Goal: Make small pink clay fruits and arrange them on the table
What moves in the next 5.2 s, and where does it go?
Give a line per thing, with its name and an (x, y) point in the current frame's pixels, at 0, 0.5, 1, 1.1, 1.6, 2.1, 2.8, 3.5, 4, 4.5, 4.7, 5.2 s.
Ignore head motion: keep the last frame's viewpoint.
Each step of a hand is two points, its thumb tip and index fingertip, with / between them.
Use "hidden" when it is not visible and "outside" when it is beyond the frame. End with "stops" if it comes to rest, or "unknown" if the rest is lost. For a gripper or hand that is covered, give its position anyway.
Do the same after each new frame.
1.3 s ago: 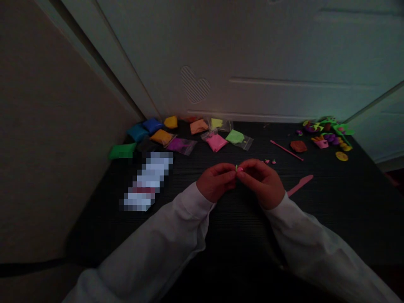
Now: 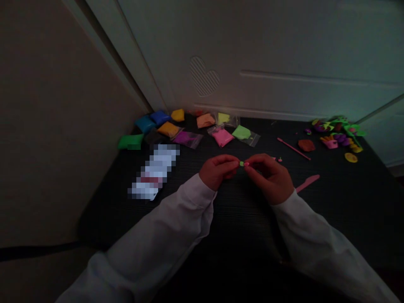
left hand: (240, 164)/(239, 163) (240, 163)/(239, 165) (241, 164)/(240, 165) (242, 166)/(241, 162) (244, 172)/(246, 162) (244, 172)/(244, 166) (244, 168)/(243, 165) (245, 169)/(242, 164) (242, 168)/(243, 159) (242, 173)/(245, 162) stops

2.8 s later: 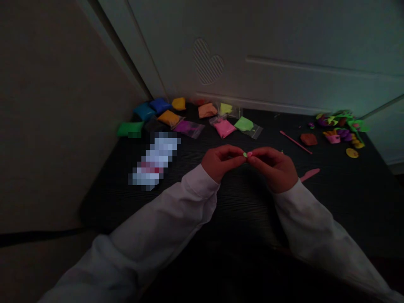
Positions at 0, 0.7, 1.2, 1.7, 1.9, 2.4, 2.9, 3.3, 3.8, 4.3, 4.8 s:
left hand: (246, 159)/(245, 156) (246, 159)/(244, 154) (243, 158)/(244, 150) (244, 163)/(247, 153) (244, 162)/(246, 154) (246, 162)/(246, 154) (245, 161)/(246, 155) (240, 152)/(240, 153) (243, 153)/(240, 154) (243, 155)/(241, 155) (246, 165)/(245, 155)

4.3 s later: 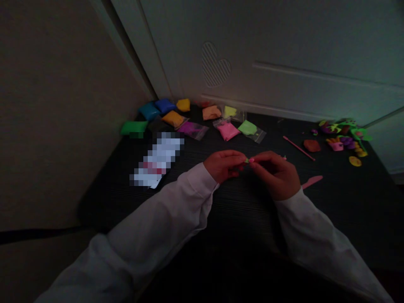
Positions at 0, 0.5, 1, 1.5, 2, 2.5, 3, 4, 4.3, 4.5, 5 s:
left hand: (247, 159)/(244, 159) (249, 169)/(249, 159) (250, 167)/(249, 159) (243, 158)/(244, 155) (246, 159)/(246, 158) stops

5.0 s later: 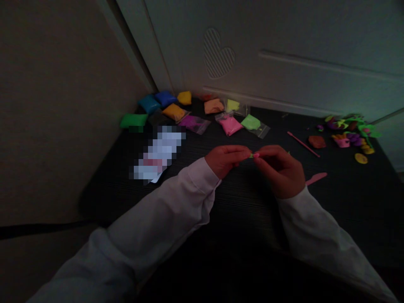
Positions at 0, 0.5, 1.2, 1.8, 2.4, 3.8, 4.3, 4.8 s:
left hand: (251, 154)/(252, 154) (249, 151)/(253, 151) (249, 151)/(251, 152) (253, 158)/(251, 154) (253, 162)/(251, 156) (253, 159)/(251, 154) (252, 158)/(250, 154) (251, 156)/(250, 153)

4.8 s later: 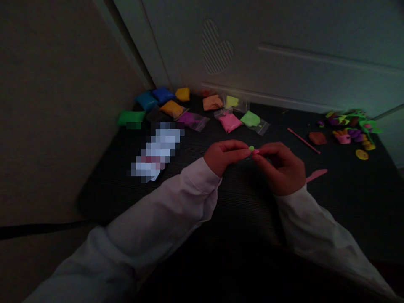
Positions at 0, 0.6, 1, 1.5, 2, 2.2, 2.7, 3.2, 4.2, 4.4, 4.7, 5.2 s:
small pink clay fruit with green leaf: (254, 151) (254, 150) (252, 151) (251, 152) (252, 154) (252, 154) (251, 156) (251, 156) (251, 158) (251, 157) (250, 158) (248, 160)
left hand: (250, 153)/(250, 150) (250, 150)/(248, 150) (250, 149)/(250, 150) (249, 150)/(247, 150) (249, 152)/(249, 153) (249, 153)/(248, 154) (249, 154)/(248, 155) (249, 154)/(249, 157) stops

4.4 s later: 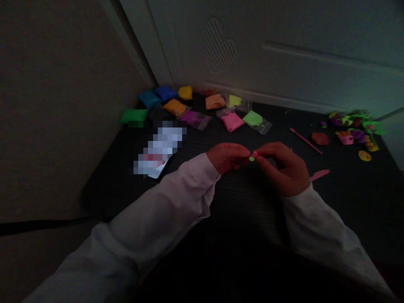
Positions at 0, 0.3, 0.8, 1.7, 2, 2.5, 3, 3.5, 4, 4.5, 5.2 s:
left hand: (252, 154)/(251, 155) (251, 156)/(251, 156) (251, 157)/(251, 158) (251, 155)/(250, 154) (253, 156)/(250, 155) (255, 158)/(250, 150) (255, 159)/(251, 149) (255, 157)/(254, 148) (255, 156)/(254, 148) (250, 151)/(251, 147) (252, 151)/(249, 152)

